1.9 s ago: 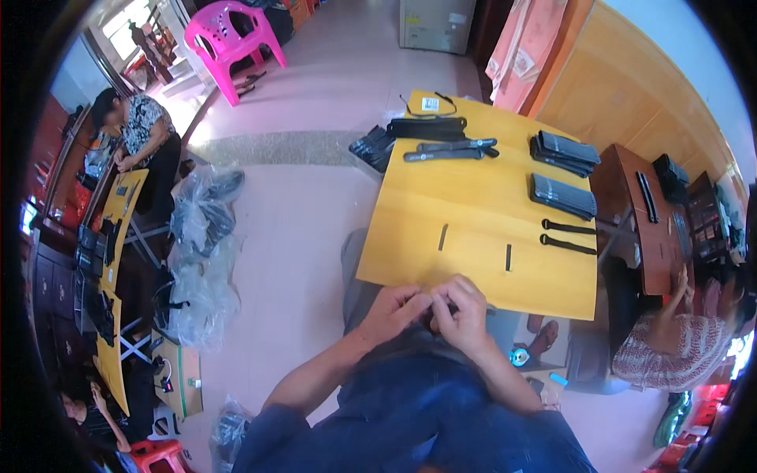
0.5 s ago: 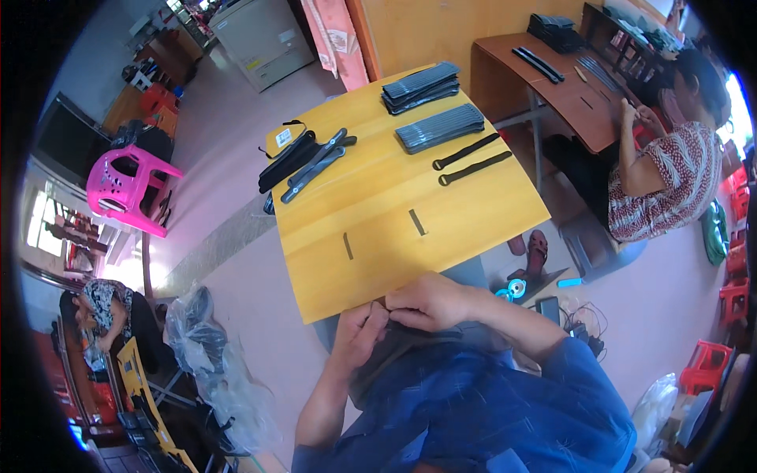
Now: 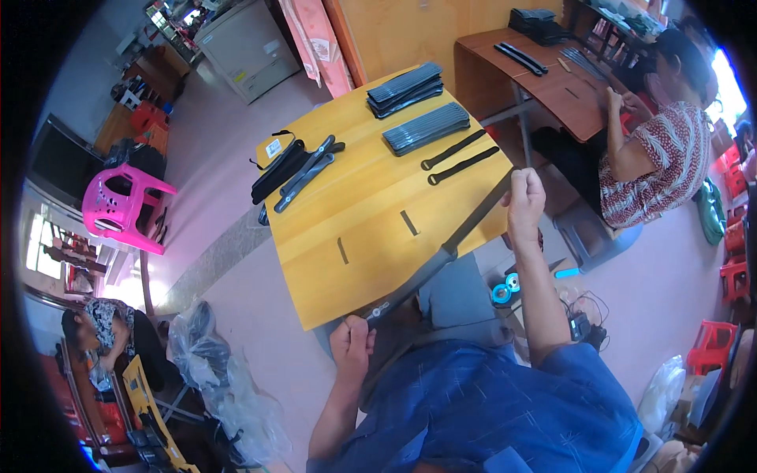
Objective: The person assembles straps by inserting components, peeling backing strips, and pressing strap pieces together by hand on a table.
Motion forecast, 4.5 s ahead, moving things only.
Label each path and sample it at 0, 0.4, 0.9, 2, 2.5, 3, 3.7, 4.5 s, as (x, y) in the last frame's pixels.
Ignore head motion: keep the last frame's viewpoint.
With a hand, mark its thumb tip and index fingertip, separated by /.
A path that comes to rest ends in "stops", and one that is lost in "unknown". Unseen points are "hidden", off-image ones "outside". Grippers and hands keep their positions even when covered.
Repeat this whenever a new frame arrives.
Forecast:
grey strap with logo: (408, 287) (399, 284) (359, 300) (374, 303) (380, 289) (372, 286) stops
black strap with loop end: (479, 214) (460, 212) (490, 197) (474, 184) stops
yellow-handled pick: hidden (349, 329) hidden hidden (337, 302) (345, 312) (351, 309) (358, 305)
left hand: (359, 319)/(368, 336) (357, 314)/(368, 329) (318, 334)/(330, 349) (330, 335)/(343, 350) (345, 298)/(356, 311) (345, 321)/(342, 310) (359, 314)/(356, 300) (362, 308)/(358, 301)
right hand: (516, 167)/(511, 183) (490, 172)/(492, 181) (522, 169)/(528, 173) (475, 183)/(507, 162) (382, 295)/(376, 283) (374, 287)/(372, 280) stops

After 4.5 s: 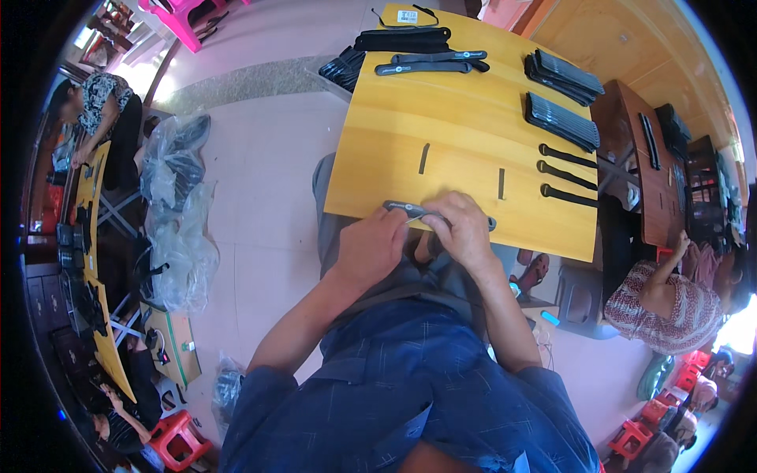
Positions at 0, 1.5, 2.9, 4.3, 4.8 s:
grey strap with logo: (426, 214) (420, 217) (424, 214) (433, 219) (449, 214)
yellow-handled pick: (402, 222) hidden (386, 229) hidden (379, 231)
left hand: (404, 228)/(404, 219) (385, 229)/(371, 207) (385, 234)/(380, 232) (386, 222)/(377, 227) (387, 226)/(384, 250)
right hand: (427, 219)/(432, 210) (425, 229)/(425, 216) (413, 215)/(410, 205) (406, 216)/(408, 215) (400, 209)/(401, 207)

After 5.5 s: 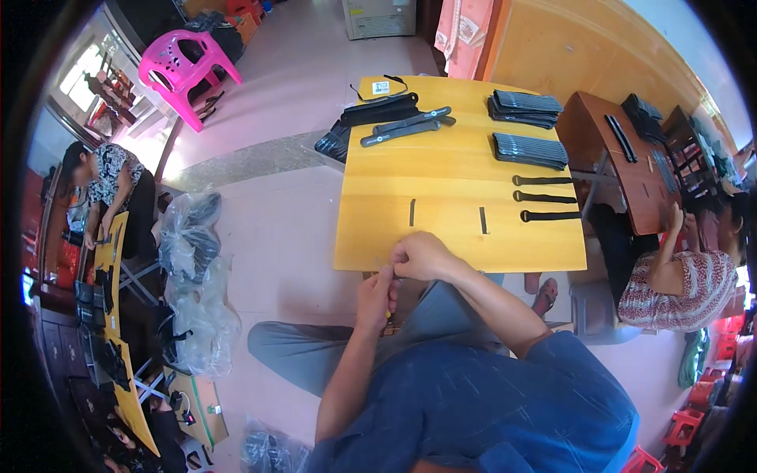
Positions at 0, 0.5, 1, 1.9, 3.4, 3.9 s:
grey strap with logo: hidden hidden (394, 297) (422, 290) (368, 295) (381, 295)
black strap with loop end: hidden hidden hidden hidden (439, 150) (425, 162)
yellow-handled pick: (388, 307) (385, 289) hidden hidden hidden hidden
left hand: (386, 265)/(397, 284) (391, 278)/(398, 296) (398, 302)/(396, 320) (425, 294)/(419, 313) (310, 316)/(324, 333) (324, 311)/(335, 324)
right hand: (399, 268)/(398, 265) (404, 281)/(405, 276) (410, 301)/(426, 302) (432, 310)/(449, 302) (468, 131)/(465, 145) (447, 170)/(452, 153)

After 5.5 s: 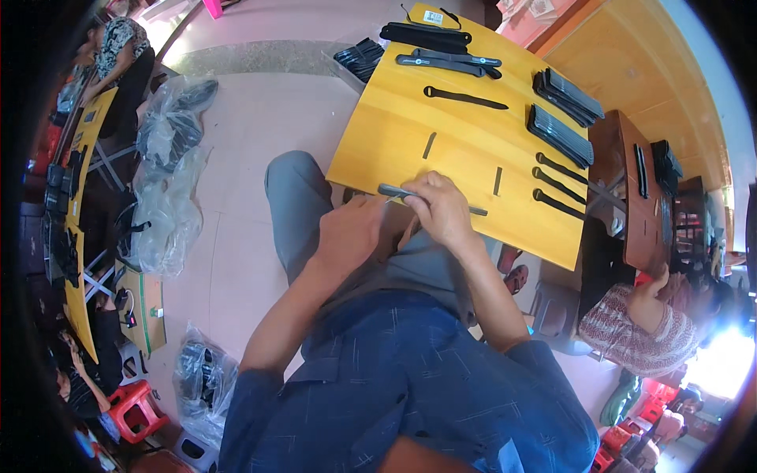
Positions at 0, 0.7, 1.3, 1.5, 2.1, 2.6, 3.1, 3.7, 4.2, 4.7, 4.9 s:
grey strap with logo: (420, 196) (422, 199) (422, 200) (420, 200) (407, 197) (404, 197) (402, 195) (403, 193) (416, 195) (424, 199) (424, 199)
left hand: (378, 213)/(384, 197) (381, 208)/(381, 205) (388, 199)/(377, 196) (386, 197)/(376, 182) (384, 199)/(379, 188) (380, 196)/(380, 190) (378, 194)/(380, 188) (374, 189)/(377, 182) (378, 192)/(381, 187) stops
right hand: (410, 200)/(408, 188) (410, 202)/(409, 190) (408, 203)/(407, 192) (407, 204)/(407, 193) (408, 206)/(409, 195) (409, 206)/(409, 196) (410, 203)/(409, 195) (410, 201)/(408, 192) (398, 193)/(401, 187) (397, 183)/(401, 185) (398, 187)/(403, 188)

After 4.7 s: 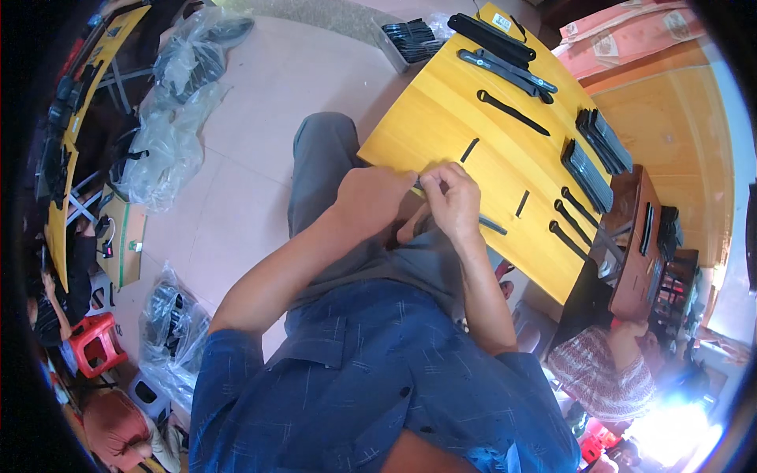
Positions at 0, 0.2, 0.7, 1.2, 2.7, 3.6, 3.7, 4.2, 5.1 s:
grey strap with logo: (450, 201) (449, 201) (451, 201) (453, 200) (426, 197) (457, 225) (494, 237) (435, 105) (531, 140)
black strap with grey logo face: hidden hidden hidden hidden hidden hidden (494, 225) (592, 302) (556, 309)
yellow-handled pick: hidden hidden hidden hidden hidden hidden hidden (301, 130) (480, 100)
left hand: (403, 188)/(409, 178) (403, 185)/(408, 177) (401, 178)/(405, 173) (405, 172)/(396, 168) (431, 203)/(423, 216) (462, 232)/(453, 232) (456, 218)/(447, 221) (308, 87)/(305, 105) (484, 107)/(468, 117)
right hand: (427, 178)/(430, 181) (427, 181)/(430, 184) (428, 178)/(430, 181) (429, 176)/(432, 179) (438, 195)/(435, 200) (473, 219)/(470, 223) (518, 220)/(513, 221) (625, 325)/(610, 324) (598, 327)/(582, 327)

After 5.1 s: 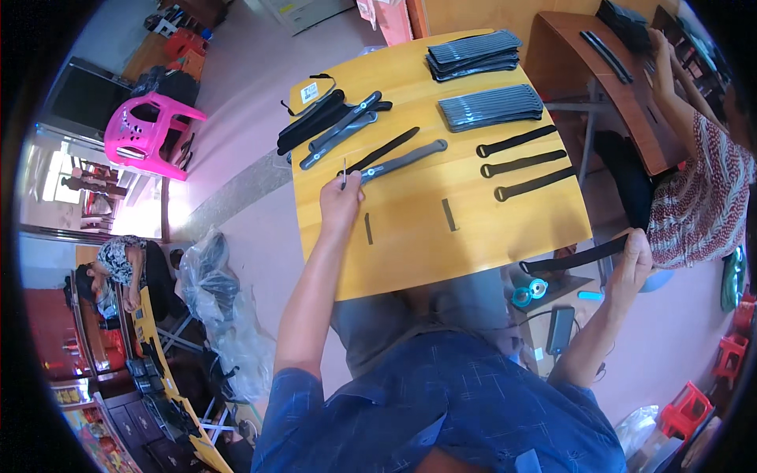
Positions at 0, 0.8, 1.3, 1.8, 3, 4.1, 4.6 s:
black strap with grey logo face: (576, 259) (572, 288) (506, 305) (473, 302) (452, 310) (404, 209) (402, 210)
yellow-handled pick: (344, 180) (335, 154) (319, 162) stops
left hand: (358, 174)/(359, 193) (333, 172)/(332, 155) (457, 305)/(469, 282) (428, 312)/(424, 319) (402, 338)/(408, 325) (354, 220)/(358, 229) (362, 213)/(360, 228)
right hand: (635, 233)/(621, 247) (639, 261)/(620, 271) (573, 274)/(551, 287) (526, 289)/(524, 295) (498, 286)/(497, 284) (458, 191)/(458, 190) (460, 183)/(459, 178)

